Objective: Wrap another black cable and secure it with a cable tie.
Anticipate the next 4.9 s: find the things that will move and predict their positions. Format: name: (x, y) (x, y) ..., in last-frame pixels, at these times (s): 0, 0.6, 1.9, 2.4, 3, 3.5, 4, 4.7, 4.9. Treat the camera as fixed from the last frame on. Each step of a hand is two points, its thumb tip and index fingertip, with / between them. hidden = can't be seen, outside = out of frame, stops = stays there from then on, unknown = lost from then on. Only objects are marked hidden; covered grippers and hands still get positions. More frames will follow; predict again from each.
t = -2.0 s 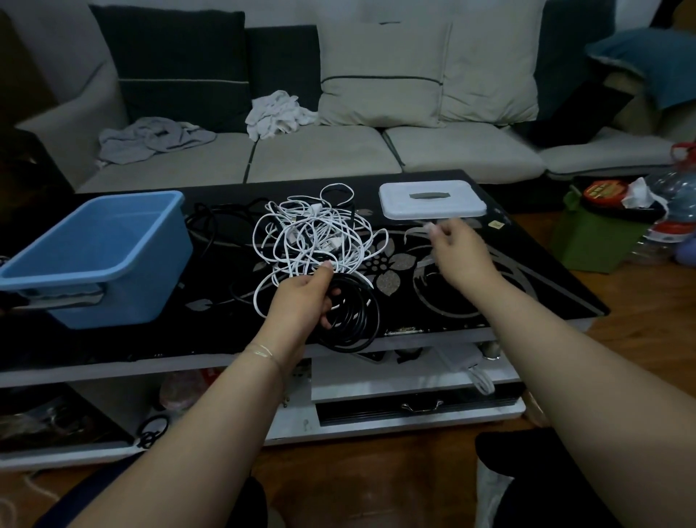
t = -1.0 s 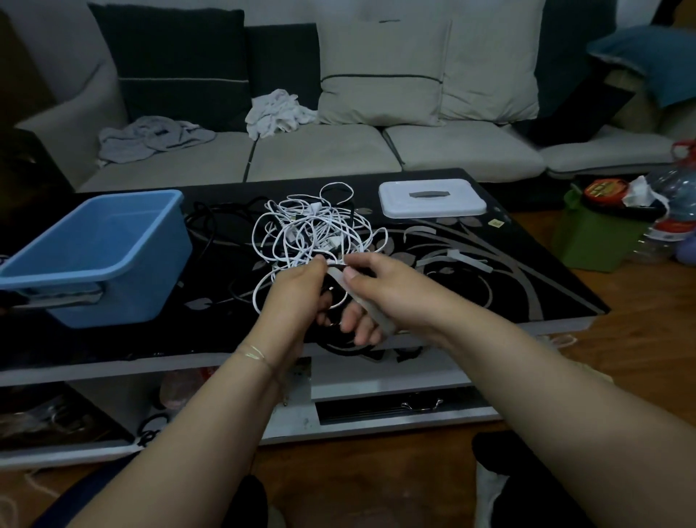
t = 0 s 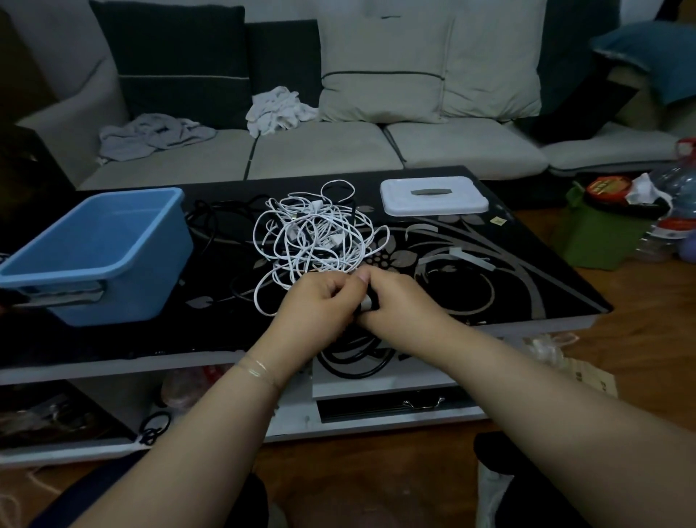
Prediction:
coiled black cable: (357, 348) (355, 346) (366, 341) (353, 345) (369, 337) (373, 346) (374, 340) (355, 337) (345, 339)
grey cable tie strap: (365, 302) (365, 299) hidden (365, 263) (371, 268) (378, 280) (367, 278) (351, 278) (342, 279)
left hand: (366, 270)/(367, 316) (363, 267)/(366, 308) (376, 289)/(353, 284) (359, 273)/(350, 284) (370, 297)/(366, 273) (375, 296)/(371, 284) (364, 288)/(355, 282) (356, 285)/(351, 270) (348, 287)/(345, 280)
right hand: (353, 311)/(345, 292) (354, 323)/(339, 298) (347, 277)/(351, 285) (351, 267)/(353, 282) (354, 246)/(362, 271) (362, 260)/(382, 281) (364, 251)/(356, 252) (355, 259)/(345, 256) (343, 271)/(336, 272)

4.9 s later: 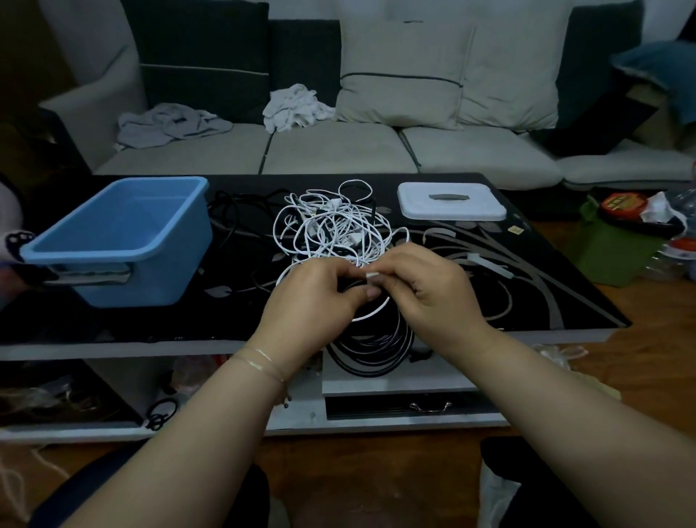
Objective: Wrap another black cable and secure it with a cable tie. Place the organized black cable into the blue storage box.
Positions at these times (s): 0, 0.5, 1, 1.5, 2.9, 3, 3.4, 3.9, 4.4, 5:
coiled black cable: (372, 335) (372, 331) (380, 330) (377, 344) (336, 282) (305, 246) (138, 156) (152, 227) (146, 221) (146, 221)
grey cable tie strap: (372, 277) (370, 276) (376, 284) (381, 291) (334, 245) (291, 213) (102, 138) hidden hidden hidden
long white cable with plug: (331, 240) (331, 240) (331, 240) (331, 240) (331, 240) (331, 240) (331, 240) (331, 240) (331, 240) (359, 265)
left hand: (377, 285)/(373, 278) (368, 275)/(367, 270) (370, 281)/(372, 269) (381, 299)/(370, 280) (311, 251)/(314, 231) (275, 227)/(272, 209) (100, 149)/(93, 148) (143, 221)/(134, 222) (282, 209)/(283, 210) (338, 276)/(331, 274)
right hand: (375, 269)/(366, 269) (370, 271)/(361, 265) (368, 277)/(373, 269) (365, 298)/(364, 284) (341, 274)/(363, 221) (357, 258)/(370, 219) (362, 272)/(360, 245) (366, 285)/(360, 261) (369, 298)/(369, 289) (386, 287)/(386, 283)

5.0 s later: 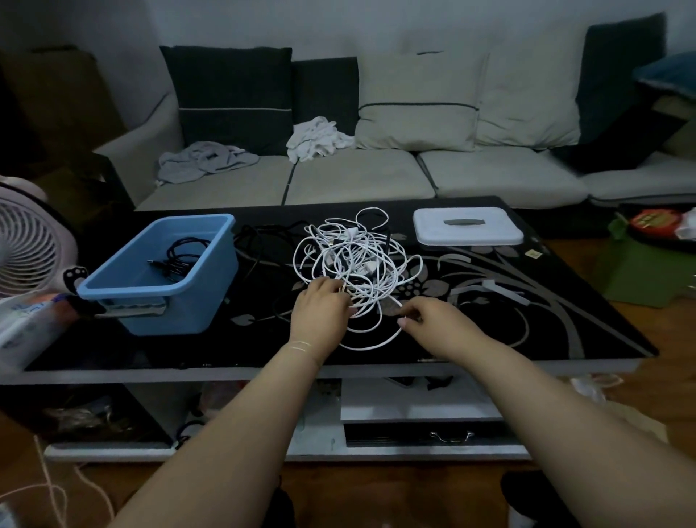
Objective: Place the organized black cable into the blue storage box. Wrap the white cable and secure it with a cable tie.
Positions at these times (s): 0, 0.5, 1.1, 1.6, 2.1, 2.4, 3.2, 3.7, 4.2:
long white cable with plug: (368, 299) (407, 319) (362, 334) (397, 335) (362, 333) (421, 378) (331, 355) (430, 348) (369, 312)
left hand: (353, 305)/(346, 303) (409, 317)/(402, 332) (382, 306)/(388, 335) (388, 304)/(394, 346) (377, 306)/(385, 321) (412, 393)/(411, 398) (289, 258)/(307, 241) (436, 374)/(450, 369) (358, 295)/(362, 298)
right hand: (398, 316)/(399, 312) (414, 280)/(399, 277) (394, 296)/(381, 330) (383, 335)/(370, 337) (393, 316)/(377, 333) (382, 311)/(375, 330) (362, 366)/(403, 396) (407, 296)/(394, 314) (380, 312)/(376, 324)

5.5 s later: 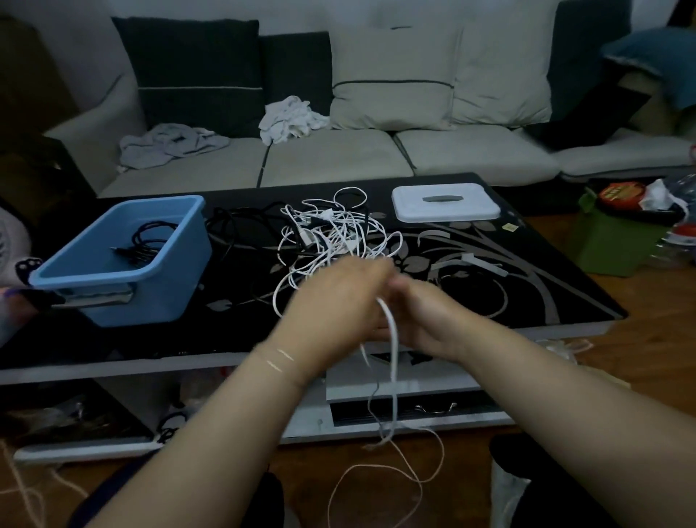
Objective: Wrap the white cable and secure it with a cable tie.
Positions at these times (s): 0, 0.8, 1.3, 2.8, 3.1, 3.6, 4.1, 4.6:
long white cable with plug: (389, 321) (329, 348) (370, 302) (362, 291) (325, 305) (356, 278) (379, 247) (360, 267)
left hand: (385, 275)/(376, 271) (305, 250)/(309, 257) (351, 264)/(354, 265) (328, 144)/(302, 116) (346, 126)/(353, 117) (341, 195)/(368, 224) (307, 123)/(325, 125) (283, 96)/(303, 89)
right hand: (371, 267)/(353, 300) (360, 367)/(347, 387) (365, 260)/(349, 274) (375, 301)/(377, 317) (411, 204)/(380, 216) (358, 280)/(355, 294) (389, 253)/(381, 265) (364, 273)/(353, 290)

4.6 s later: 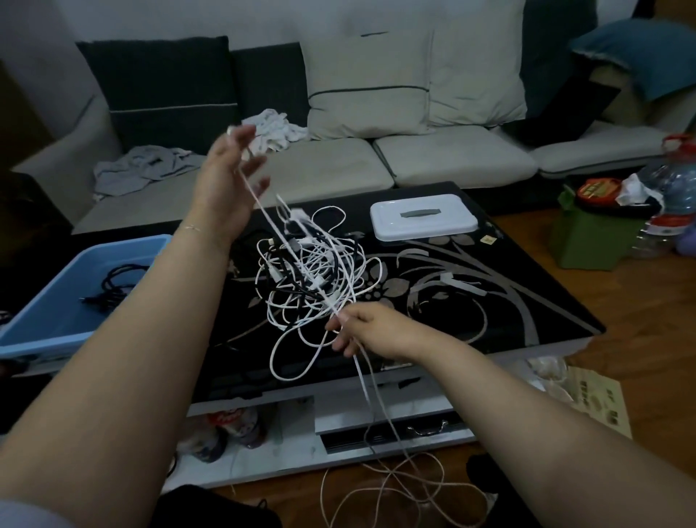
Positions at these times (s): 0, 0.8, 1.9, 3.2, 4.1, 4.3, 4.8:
long white cable with plug: (332, 307) (356, 295) (355, 284) (346, 275) (347, 280) (359, 285) (295, 334)
left hand: (239, 140)/(258, 133) (343, 305)/(347, 290) (307, 242)/(319, 236) (289, 289)/(285, 309) (316, 292)/(306, 332) (318, 304)/(333, 340) (243, 262)/(261, 269)
right hand: (337, 312)/(328, 329) (353, 263)/(343, 263) (371, 270)/(373, 293) (400, 239)/(394, 279) (409, 223)/(416, 270) (443, 223)/(437, 263) (331, 325)/(338, 348)

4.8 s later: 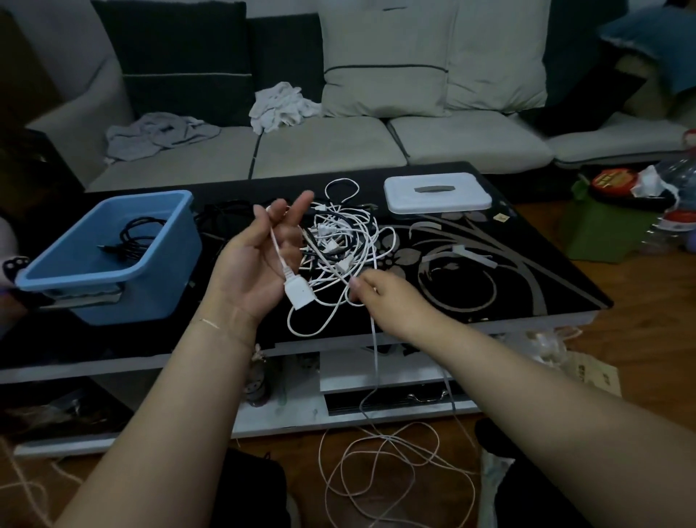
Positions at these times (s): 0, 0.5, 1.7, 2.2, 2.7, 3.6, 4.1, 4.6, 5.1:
long white cable with plug: (315, 281) (326, 289) (360, 286) (365, 293) (342, 287) (372, 276) (343, 285) (369, 286) (372, 278)
left hand: (270, 205)/(289, 209) (304, 216)/(333, 211) (368, 252)/(385, 278) (374, 244)/(403, 254) (328, 227)/(345, 235) (375, 252)/(389, 289) (328, 228)/(355, 220) (366, 246)/(379, 241) (368, 248)/(371, 288)
right hand: (349, 278)/(354, 302) (338, 314)/(349, 322) (376, 245)/(381, 255) (383, 254)/(372, 272) (347, 295)/(352, 296) (385, 257)/(389, 262) (354, 300)/(356, 302) (351, 305)/(353, 316) (376, 261)/(394, 286)

